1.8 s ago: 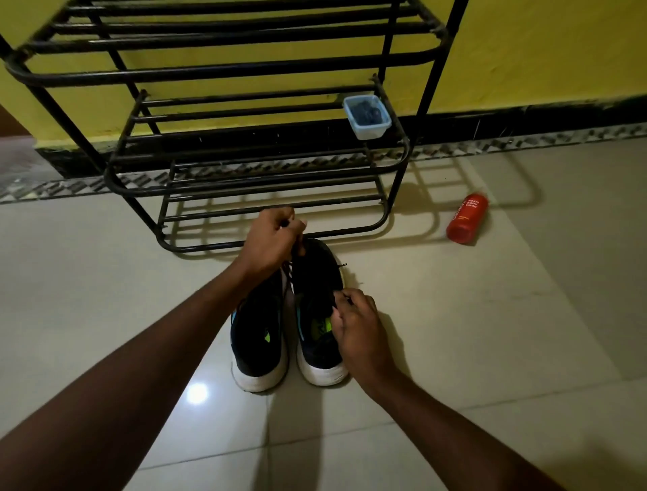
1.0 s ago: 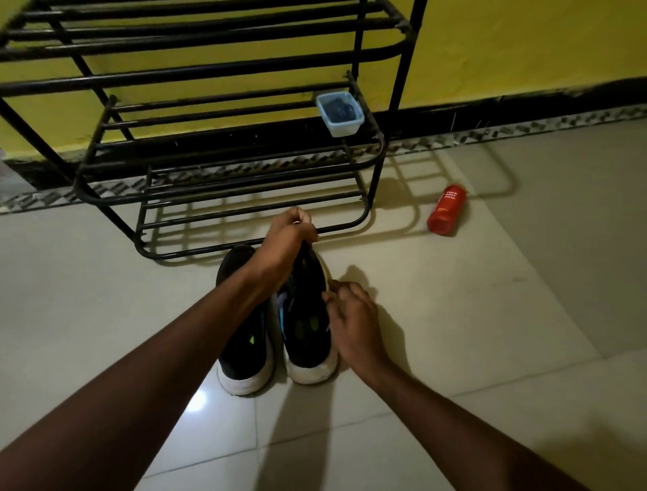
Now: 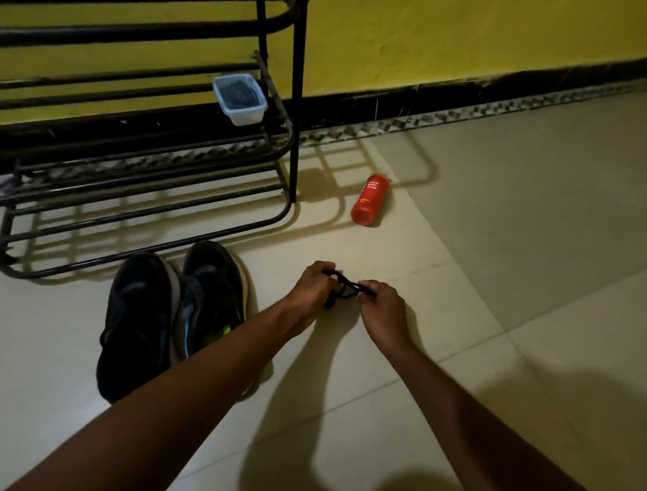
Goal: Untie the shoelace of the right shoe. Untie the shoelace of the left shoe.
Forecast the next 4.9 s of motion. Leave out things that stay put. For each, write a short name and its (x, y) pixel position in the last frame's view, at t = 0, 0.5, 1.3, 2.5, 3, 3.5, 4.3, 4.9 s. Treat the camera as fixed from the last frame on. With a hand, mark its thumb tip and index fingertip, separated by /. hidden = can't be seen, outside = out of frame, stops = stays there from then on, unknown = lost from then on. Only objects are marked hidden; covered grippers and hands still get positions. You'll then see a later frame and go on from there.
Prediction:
black shoelace: (134, 314) (134, 314) (134, 314) (141, 326) (149, 321) (147, 320) (151, 316) (138, 316)
left hand: (330, 283)/(336, 269) (318, 282)/(311, 260) (203, 321)/(200, 287) (103, 375)/(113, 330) (120, 340)/(119, 322) (109, 332)/(114, 324) (125, 331)/(123, 317) (101, 322)/(100, 313)
right hand: (362, 297)/(355, 287) (354, 301)/(359, 277) (223, 318)/(229, 292) (143, 357)/(152, 330) (154, 348)/(149, 311) (147, 330)/(146, 313) (156, 326)/(157, 310) (163, 331)/(158, 307)

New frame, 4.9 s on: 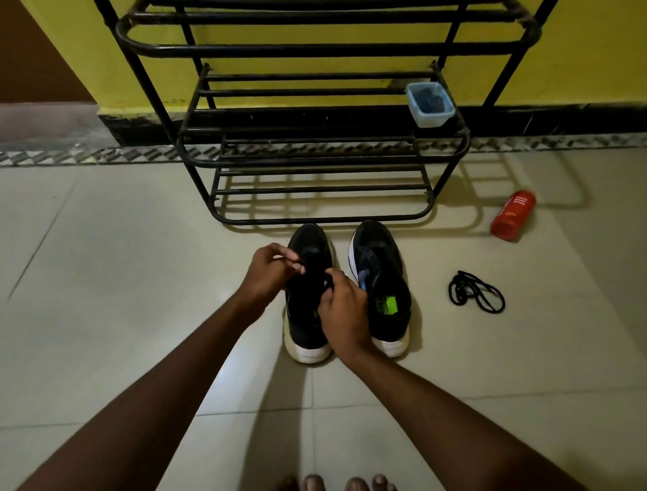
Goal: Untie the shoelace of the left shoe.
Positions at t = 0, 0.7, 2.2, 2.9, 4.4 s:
black shoelace: (305, 271) (289, 260) (304, 272) (303, 270) (332, 256)
left hand: (294, 267)/(297, 260) (290, 230)/(290, 244) (308, 272)/(299, 275) (306, 294)/(302, 267) (310, 295)/(300, 265)
right hand: (333, 287)/(329, 267) (329, 284)/(328, 269) (331, 285)/(338, 260) (315, 274)/(312, 261) (348, 233)/(357, 246)

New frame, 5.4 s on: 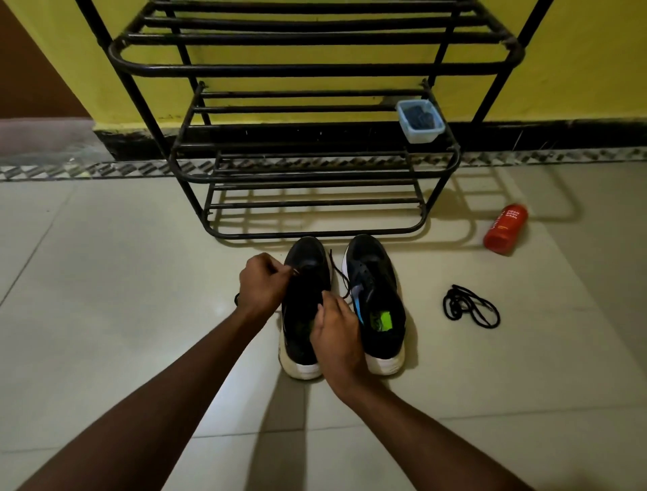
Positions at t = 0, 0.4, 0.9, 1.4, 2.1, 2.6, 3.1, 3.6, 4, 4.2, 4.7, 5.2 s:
black shoelace: (303, 275) (308, 276) (293, 275) (291, 274) (301, 279) (311, 270) (322, 273) (324, 274) (326, 265) (328, 279) (307, 276) (307, 274)
left hand: (289, 270)/(285, 275) (306, 270)/(301, 269) (300, 252)/(292, 263) (292, 253)/(294, 258) (298, 318)/(294, 271) (299, 317)/(290, 271) (303, 315)/(291, 273) (304, 308)/(292, 274) (302, 308)/(291, 275) (302, 309)/(292, 275) (304, 278)/(307, 277) (307, 273)/(305, 263)
right hand: (319, 309)/(323, 294) (322, 316)/(327, 292) (321, 326)/(328, 297) (320, 321)/(329, 289) (312, 298)/(308, 268) (329, 268)/(326, 267) (320, 246)/(325, 258) (327, 257)/(336, 272) (340, 229)/(336, 245) (341, 235)/(344, 243) (318, 301)/(326, 277) (319, 309)/(321, 288)

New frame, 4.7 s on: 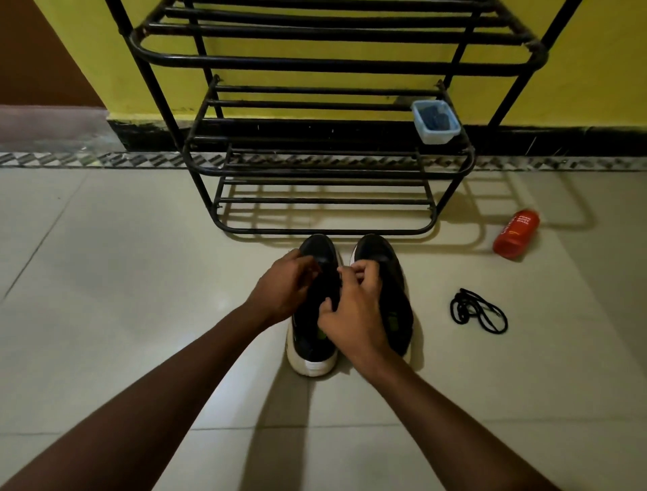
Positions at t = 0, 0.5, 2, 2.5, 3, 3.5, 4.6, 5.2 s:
black shoelace: (315, 273) (315, 272) (299, 278) (287, 276) (312, 272) (318, 270) (337, 263) (334, 275)
left hand: (313, 276)/(316, 274) (316, 271)/(313, 261) (305, 268)/(301, 264) (296, 246)/(283, 250) (310, 309)/(301, 265) stops
right hand: (326, 299)/(335, 275) (326, 308)/(329, 286) (330, 324)/(338, 287) (327, 316)/(337, 282) (324, 288)/(318, 270) (323, 271)/(323, 266) (361, 237)/(353, 249) (340, 277)/(343, 282)

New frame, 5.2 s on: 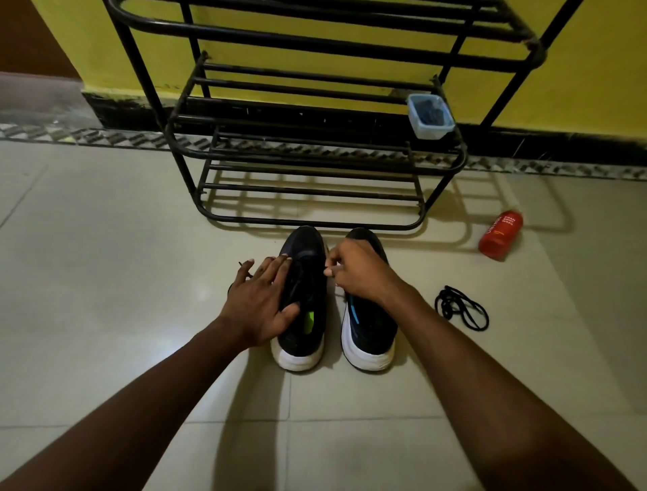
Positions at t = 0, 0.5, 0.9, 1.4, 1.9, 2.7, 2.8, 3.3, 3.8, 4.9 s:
black shoelace: (321, 268) (307, 264) (322, 270) (324, 258) (305, 262) (296, 260) (302, 260) (302, 261) (280, 264) (295, 265)
left hand: (297, 302)/(286, 260) (297, 302)/(285, 261) (298, 302)/(287, 259) (298, 303)/(287, 259) (304, 257)/(303, 254) (291, 247)/(288, 246) (305, 252)/(302, 250) (296, 252)/(303, 250) (290, 214)/(293, 225) (302, 294)/(298, 244)
right hand: (327, 270)/(330, 275) (309, 264)/(314, 249) (326, 272)/(325, 265) (349, 225)/(343, 224) (319, 267)/(317, 253) (323, 308)/(324, 273) (323, 310)/(326, 271) (323, 309)/(325, 269) (319, 313)/(327, 271) (319, 296)/(321, 262)

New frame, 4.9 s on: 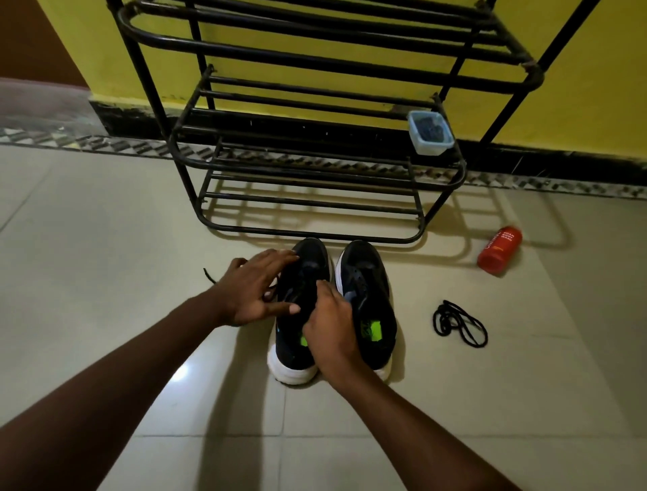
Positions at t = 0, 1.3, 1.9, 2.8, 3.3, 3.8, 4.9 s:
black shoelace: (293, 276) (310, 263) (328, 261) (320, 273) (312, 273) (290, 272) (284, 244)
left hand: (299, 306)/(297, 255) (304, 312)/(294, 264) (303, 311)/(294, 261) (303, 312)/(294, 264) (291, 285)/(295, 267) (290, 271)/(288, 267) (287, 188)/(295, 220)
right hand: (317, 308)/(320, 274) (325, 237)/(320, 243) (345, 230)/(340, 232) (327, 275)/(335, 276) (322, 276)/(328, 262) (311, 325)/(317, 296) (320, 316)/(325, 284)

